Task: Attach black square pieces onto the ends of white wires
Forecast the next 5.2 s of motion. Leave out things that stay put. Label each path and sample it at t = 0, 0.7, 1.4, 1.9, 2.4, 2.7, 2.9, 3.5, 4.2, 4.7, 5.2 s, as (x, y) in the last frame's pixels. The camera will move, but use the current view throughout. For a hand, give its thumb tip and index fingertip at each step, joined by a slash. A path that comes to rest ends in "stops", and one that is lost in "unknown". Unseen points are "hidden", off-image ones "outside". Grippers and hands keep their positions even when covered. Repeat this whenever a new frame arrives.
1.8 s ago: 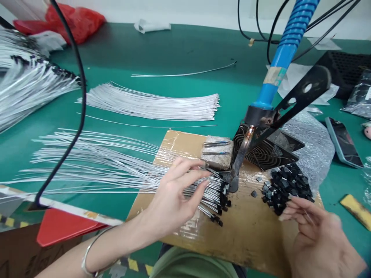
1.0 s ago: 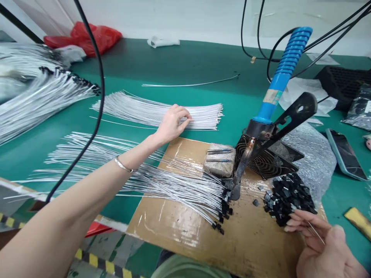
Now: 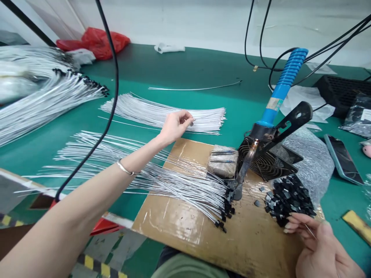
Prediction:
thin silver solder wire: (310, 231) (258, 241) (258, 242) (265, 245) (256, 241) (269, 236) (265, 243) (264, 238) (270, 237) (268, 239) (265, 238)
pair of white wires: (152, 119) (152, 157) (152, 175) (159, 174) (161, 173) (163, 171) (163, 170) stops
left hand: (196, 120)/(193, 123) (193, 194)/(185, 198) (207, 206)/(207, 208) (228, 211)/(219, 221) (231, 218)/(225, 224) (234, 207)/(226, 214) (233, 205)/(227, 212) (231, 202)/(225, 210) (230, 205)/(222, 215) (227, 200)/(221, 211) (229, 199)/(222, 209)
right hand: (320, 221)/(295, 216) (228, 213)/(226, 224) (227, 214)/(229, 233) (243, 213)/(231, 225) (236, 213)/(232, 230) (251, 209)/(243, 220) (243, 208)/(234, 204) (236, 207)/(229, 205) (237, 208)/(230, 211) (238, 205)/(230, 206) (239, 204)/(229, 204)

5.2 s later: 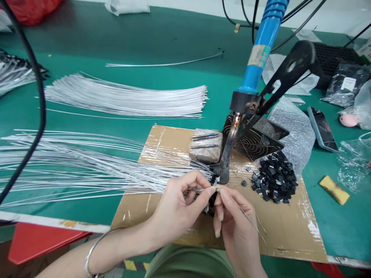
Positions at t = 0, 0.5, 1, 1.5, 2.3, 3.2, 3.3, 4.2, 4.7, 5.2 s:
thin silver solder wire: (252, 222) (251, 221) (256, 217) (253, 220) (265, 237) (258, 221) (258, 221) (260, 231) (256, 222) (250, 214)
pair of white wires: (126, 164) (127, 164) (127, 165) (127, 164) (128, 164) (131, 166) (131, 166) (133, 166) (132, 162) (135, 160)
small black square piece: hidden hidden hidden hidden (240, 181) (219, 191) (219, 191) (219, 189) (218, 182) (218, 175)
left hand: (213, 186)/(207, 197) (214, 187)/(207, 197) (216, 191)/(209, 199) (212, 187)/(208, 197) (212, 187)/(212, 192) (217, 191)/(214, 198) (218, 191)/(214, 199) (220, 189)/(214, 195) (218, 180)/(214, 187) (217, 172)/(215, 179)
right hand: (224, 191)/(214, 192) (221, 193)/(215, 192) (222, 193)/(218, 197) (221, 193)/(216, 194) (243, 182)/(244, 184) (224, 187)/(221, 189) (223, 188)/(221, 191) (244, 185)/(225, 181) (239, 192)/(236, 205) (232, 183)/(233, 197)

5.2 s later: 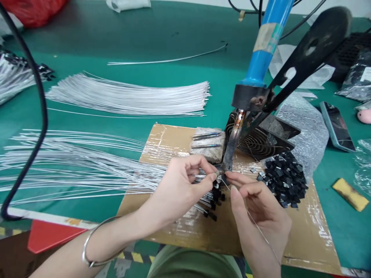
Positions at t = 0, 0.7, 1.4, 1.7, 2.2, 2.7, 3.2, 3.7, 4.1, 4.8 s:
thin silver solder wire: (255, 222) (257, 224) (256, 223) (256, 224) (255, 225) (254, 225) (255, 225) (253, 224) (253, 225) (247, 224)
right hand: (234, 187)/(236, 202) (232, 188)/(235, 200) (232, 189)/(235, 201) (232, 189)/(235, 200) (230, 187)/(233, 200) (230, 187)/(232, 198) (231, 186)/(232, 197) (229, 186)/(231, 195) (229, 187)/(231, 198) (228, 187)/(228, 195)

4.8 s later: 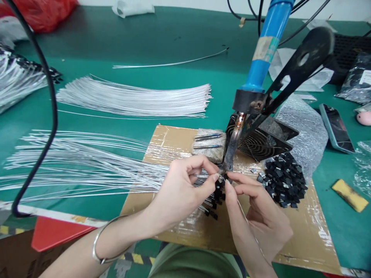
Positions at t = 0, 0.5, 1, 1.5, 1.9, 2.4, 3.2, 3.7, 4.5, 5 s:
thin silver solder wire: (247, 221) (247, 221) (247, 220) (247, 220) (248, 220) (302, 207) (317, 209) (315, 209) (312, 207) (287, 218)
pair of white wires: (134, 162) (134, 163) (134, 162) (134, 162) (133, 163) (123, 163) hidden hidden hidden hidden
pair of white wires: hidden hidden hidden hidden hidden hidden (124, 119) (120, 123) (103, 132) (106, 162)
small black square piece: (221, 178) (221, 178) (221, 178) (222, 179) (222, 177) (214, 179) hidden hidden hidden hidden
left hand: (220, 175)/(217, 182) (220, 175)/(218, 182) (220, 175)/(218, 183) (220, 176)/(218, 184) (218, 176)/(216, 183) (207, 179)/(209, 187) (182, 118)/(183, 121) (176, 113)/(180, 116) (168, 111)/(171, 116) (180, 193)/(169, 202)
right hand: (228, 186)/(229, 193) (226, 188)/(229, 192) (226, 188)/(229, 192) (226, 188)/(229, 191) (226, 187)/(229, 190) (320, 198)/(288, 192) (335, 204)/(300, 198) (331, 204)/(300, 200) (314, 199)/(296, 197) (244, 207)/(236, 212)

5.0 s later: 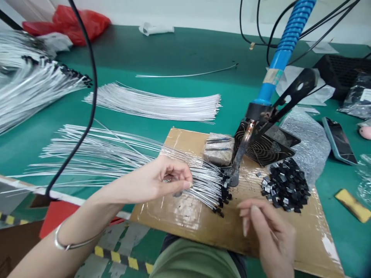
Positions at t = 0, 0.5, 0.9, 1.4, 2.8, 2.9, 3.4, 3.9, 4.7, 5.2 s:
thin silver solder wire: (290, 219) (255, 228) (256, 226) (260, 217) (262, 217) (262, 217) (262, 219) (265, 217) (261, 218) (261, 216)
pair of white wires: (139, 154) (142, 164) (145, 164) (155, 162) stops
left hand: (195, 186)/(184, 194) (203, 189)/(193, 199) (209, 188)/(214, 187) (227, 196)/(219, 204) (227, 193)/(220, 203) (226, 193)/(220, 203) (225, 193)/(220, 201) (223, 191)/(220, 200) (225, 188)/(220, 197) (224, 190)/(222, 200)
right hand: (250, 204)/(242, 209) (225, 203)/(226, 219) (227, 202)/(227, 217) (245, 195)/(238, 208) (233, 196)/(227, 198) (233, 196)/(228, 199) (235, 195)/(227, 198) (235, 194)/(228, 196) (233, 194)/(228, 192) (233, 195)/(229, 197)

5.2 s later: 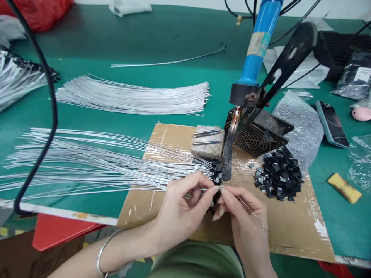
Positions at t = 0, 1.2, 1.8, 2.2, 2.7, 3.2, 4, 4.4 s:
thin silver solder wire: (253, 212) (254, 216) (291, 202) (291, 210) (285, 219) (268, 218) (260, 218) (266, 242)
small black square piece: hidden hidden hidden (255, 170) (243, 179) (229, 185) (222, 192) (222, 190)
left hand: (213, 187)/(212, 197) (215, 186)/(212, 196) (213, 189)/(212, 195) (211, 188)/(210, 193) (212, 187)/(210, 193) (218, 191)/(214, 197) (222, 191)/(218, 197) (221, 189)/(217, 194)
right hand: (223, 192)/(219, 194) (223, 192)/(218, 194) (253, 164)/(252, 166) (255, 171)/(256, 171) (243, 180)/(243, 179) (231, 187)/(230, 185) (226, 189)/(222, 188) (248, 191)/(230, 179)

